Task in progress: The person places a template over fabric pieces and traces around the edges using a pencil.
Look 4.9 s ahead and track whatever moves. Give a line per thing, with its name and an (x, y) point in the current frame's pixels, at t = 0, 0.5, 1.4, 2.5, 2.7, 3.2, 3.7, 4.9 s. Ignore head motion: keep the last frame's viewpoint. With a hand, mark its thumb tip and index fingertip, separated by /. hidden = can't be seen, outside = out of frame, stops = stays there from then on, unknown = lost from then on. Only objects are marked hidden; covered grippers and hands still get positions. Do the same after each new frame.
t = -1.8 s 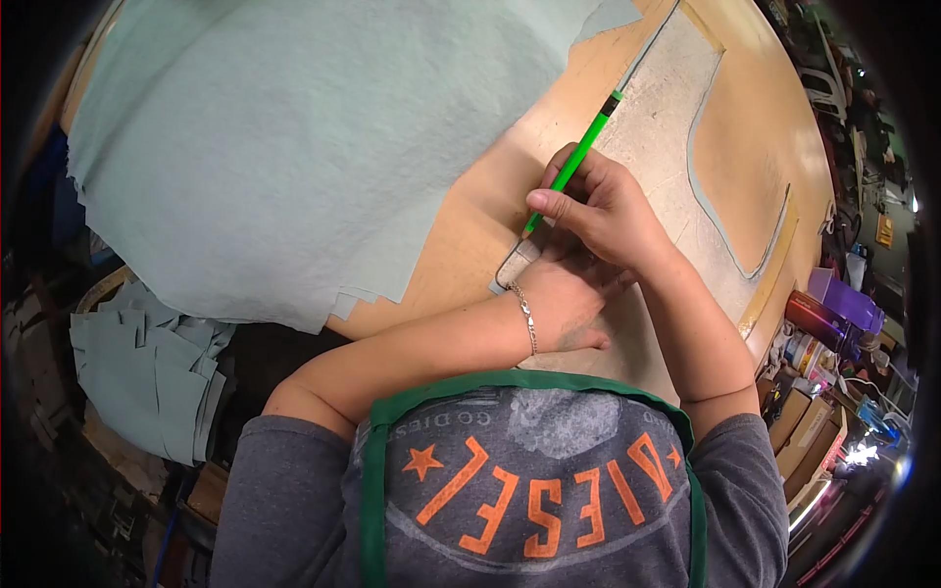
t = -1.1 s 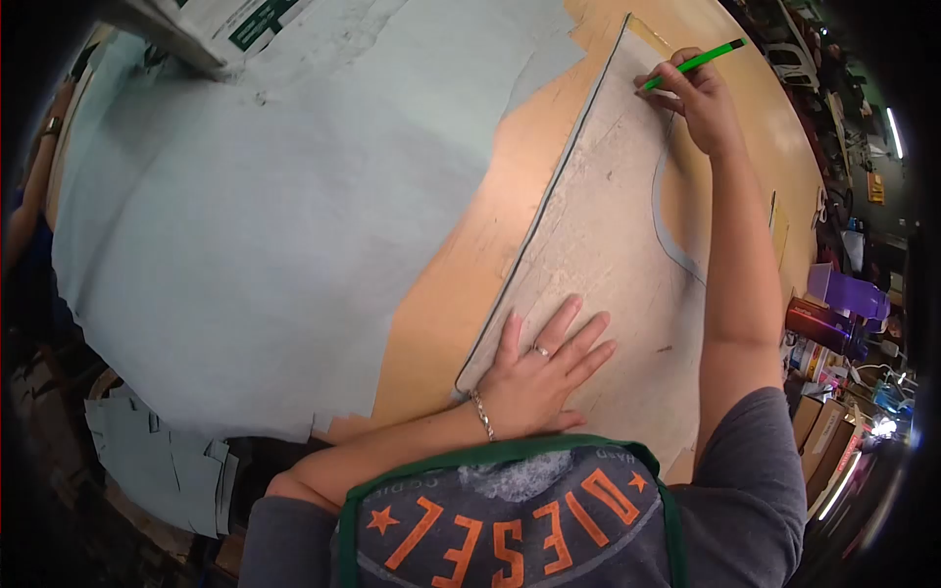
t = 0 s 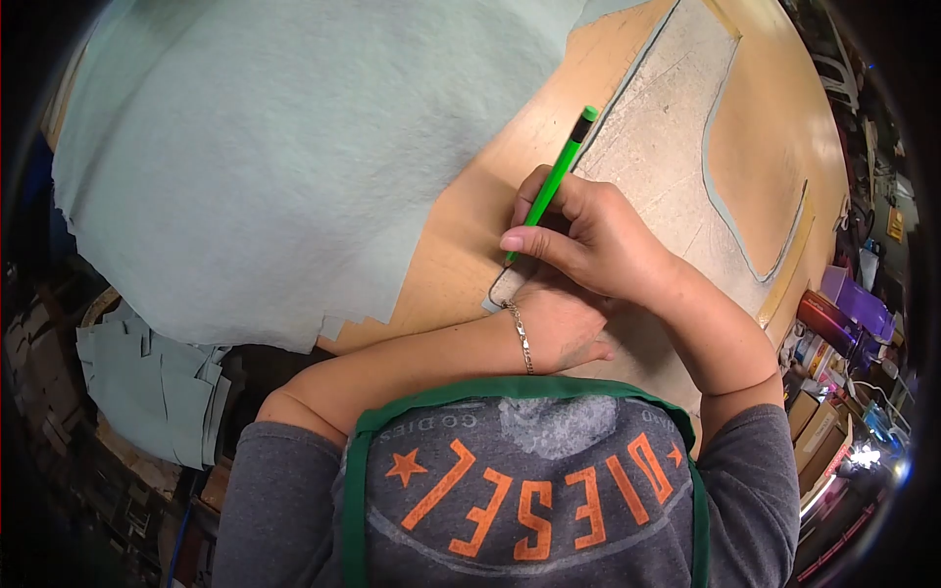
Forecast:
green pencil: (551, 184) (710, 23) (761, 7) (786, 57) (783, 64) (748, 126) (767, 280) (767, 84)
left hand: (604, 359)/(620, 288) (610, 361)/(654, 282) (722, 134)/(728, 96) (723, 63)/(721, 26) unknown
right hand: (513, 239)/(530, 226) (676, 23)/(681, 25) outside (768, 38)/(765, 43) (764, 42)/(763, 48) (738, 106)/(751, 111) (748, 260)/(752, 266) (754, 71)/(759, 75)

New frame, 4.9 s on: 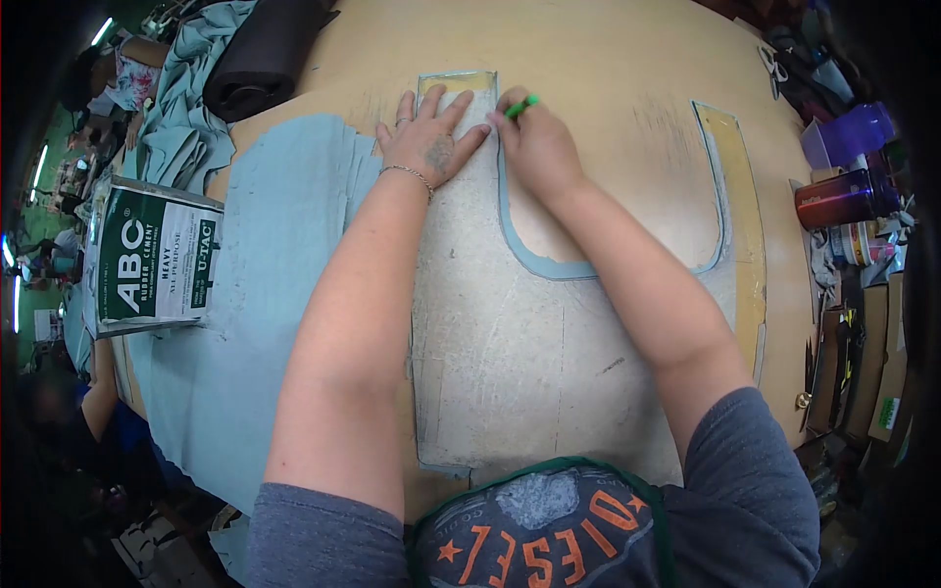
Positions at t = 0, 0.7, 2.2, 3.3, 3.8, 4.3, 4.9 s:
green pencil: (518, 107) (633, 275) (696, 69) (704, 245) (735, 173) (701, 68) (717, 74)
left hand: (484, 133)/(464, 95) (525, 212)/(522, 194) (633, 404)/(643, 347) (634, 405)/(641, 349) (635, 403)/(641, 347) (636, 403)/(639, 347) (732, 179)/(721, 136)
right hand: (493, 117)/(505, 109) (589, 283)/(596, 276) (685, 73)/(689, 73) (672, 264)/(678, 258) (722, 196)/(724, 195) (692, 71)/(693, 73) (703, 69)/(704, 73)

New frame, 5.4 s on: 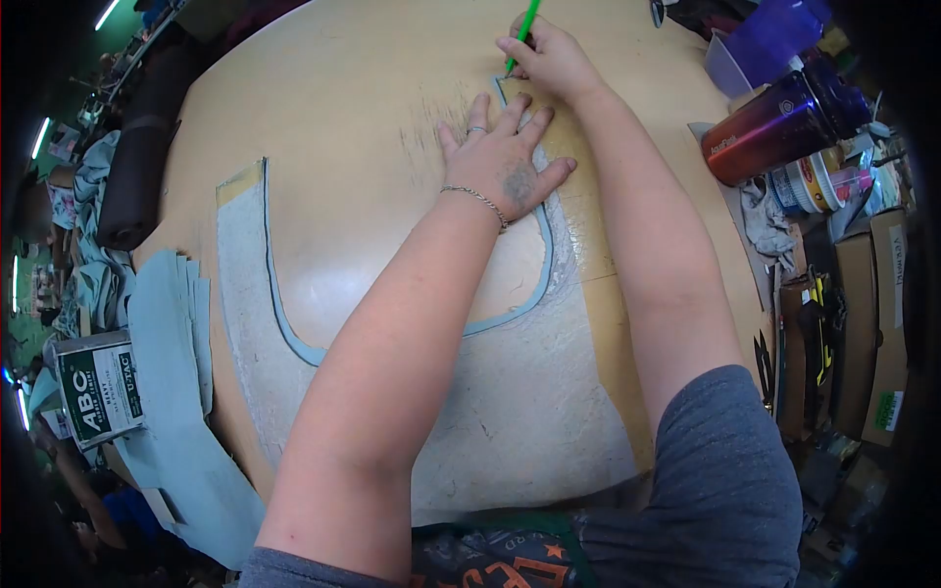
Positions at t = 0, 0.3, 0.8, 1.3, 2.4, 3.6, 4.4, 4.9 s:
green pencil: (525, 29) (635, 43) (680, 168) (708, 357) (631, 82) (684, 381) (698, 425) (643, 422)
U-shaped cardboard template: (468, 412) (468, 412) (468, 412) (468, 412) (468, 412) (448, 445) (483, 479) (444, 513)
left hand: (570, 166)/(540, 107) (586, 189)/(541, 108) (589, 196)/(549, 112) (620, 371)/(601, 284) (610, 280)/(586, 163) (283, 469)/(272, 463) (306, 469)/(292, 471) (301, 467)/(305, 459)
right hand: (508, 41)/(517, 42) (605, 43)/(610, 47) (636, 159)/(650, 159) (681, 343)/(690, 340) (598, 75)/(610, 77) (659, 409)/(671, 403) (686, 447)/(706, 431) (633, 446)/(665, 431)

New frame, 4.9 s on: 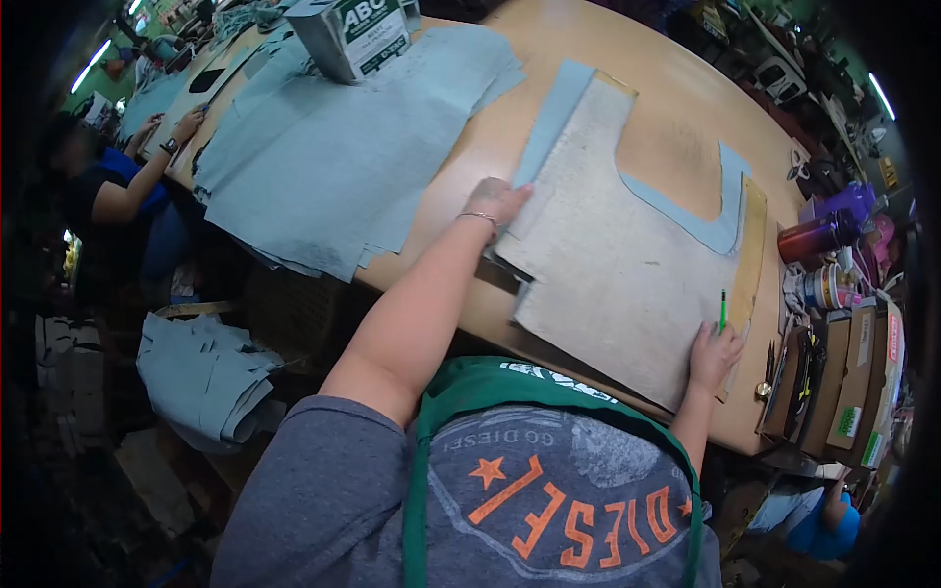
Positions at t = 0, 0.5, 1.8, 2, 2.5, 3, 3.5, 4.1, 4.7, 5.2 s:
green pencil: (722, 312) (739, 309) (723, 316) (725, 316) (737, 305) (728, 278) (705, 270) (695, 244) (691, 302) (790, 226)
U-shaped cardboard template: (625, 272) (633, 243) (597, 300) (609, 297) (750, 318) stops
light blue fabric piece: (679, 216) (375, 195) (193, 365) stops
light blue fabric piece: (324, 169) (324, 169) (324, 169) (330, 153) (341, 152) (566, 279) (551, 281) (542, 279) (535, 277) (593, 212)
left hand: (529, 191)/(513, 199) (200, 131)/(225, 111) (417, 176)/(395, 149) (412, 145)/(403, 141) (350, 86)/(359, 94) (564, 244)/(552, 209) (479, 240)/(464, 230) (479, 270)/(475, 258) (430, 241)/(428, 234) (499, 66)/(519, 82)
right hand: (710, 328)/(729, 328) (728, 313)/(743, 325) (714, 325)/(727, 330) (713, 326)/(725, 330) (728, 318)/(740, 320) (697, 278)/(698, 271) (695, 265)/(688, 262) (665, 258)/(688, 262) (670, 307)/(688, 315) (769, 212)/(761, 210)

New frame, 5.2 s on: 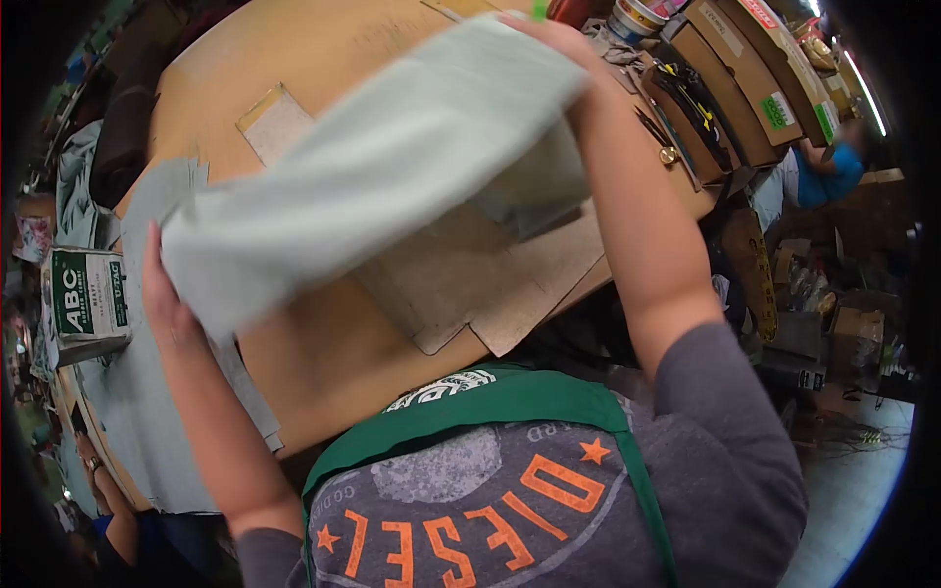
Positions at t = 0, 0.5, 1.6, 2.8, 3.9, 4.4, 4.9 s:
green pencil: (540, 9) hidden (571, 168) (660, 7) outside outside (603, 80)
U-shaped cardboard template: (456, 265) (456, 265) (456, 265) (609, 119) outside outside (406, 215)
light blue fabric piece: (375, 176) (280, 51) (403, 229) (407, 217) hidden (367, 104) (367, 104)
left hand: (158, 227)/(184, 211) (63, 141)/(82, 138) (301, 334)/(266, 301) (429, 284)/(358, 252) unknown
right hand: (502, 20)/(492, 27) outside (556, 212)/(568, 162) (644, 31)/(629, 21) outside outside (577, 96)/(568, 87)

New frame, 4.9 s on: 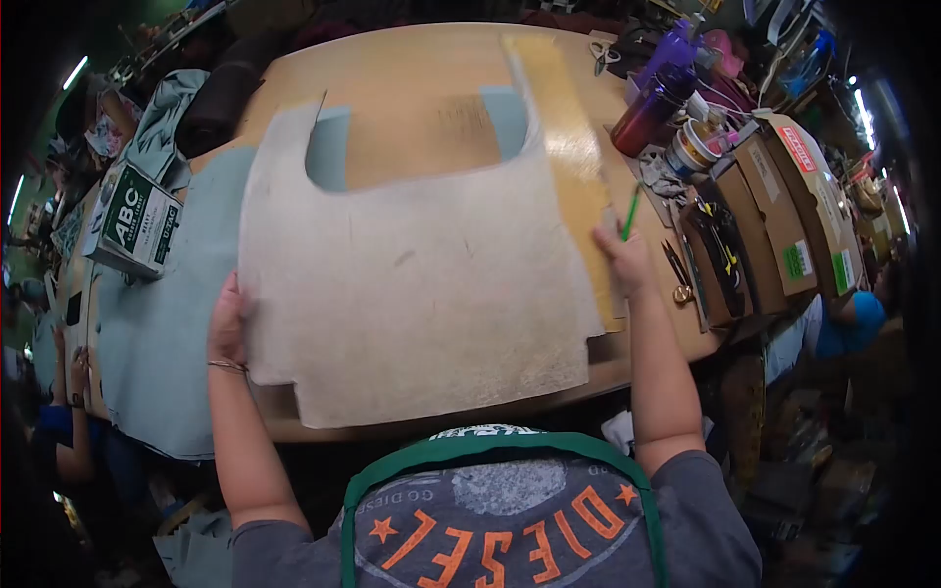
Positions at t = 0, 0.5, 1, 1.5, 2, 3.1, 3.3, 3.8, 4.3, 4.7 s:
green pencil: (631, 213) (575, 220) (588, 212) stops
U-shaped cardboard template: (426, 287) (421, 285) (436, 271) (443, 269) (420, 267) stops
left hand: (232, 279)/(257, 258) (298, 283)/(281, 260) (304, 270)/(276, 263) (306, 262)/(282, 243) (301, 266)/(285, 250) (305, 273)/(284, 241) (308, 272)/(284, 241) stops
right hand: (602, 224)/(600, 213) (561, 237)/(578, 224) (566, 240)/(587, 235) (567, 232)/(590, 220) (570, 226)/(589, 216) (564, 239)/(589, 216) (563, 238)/(587, 218) (570, 237)/(588, 217) (574, 237)/(590, 223) (570, 239)/(587, 214)

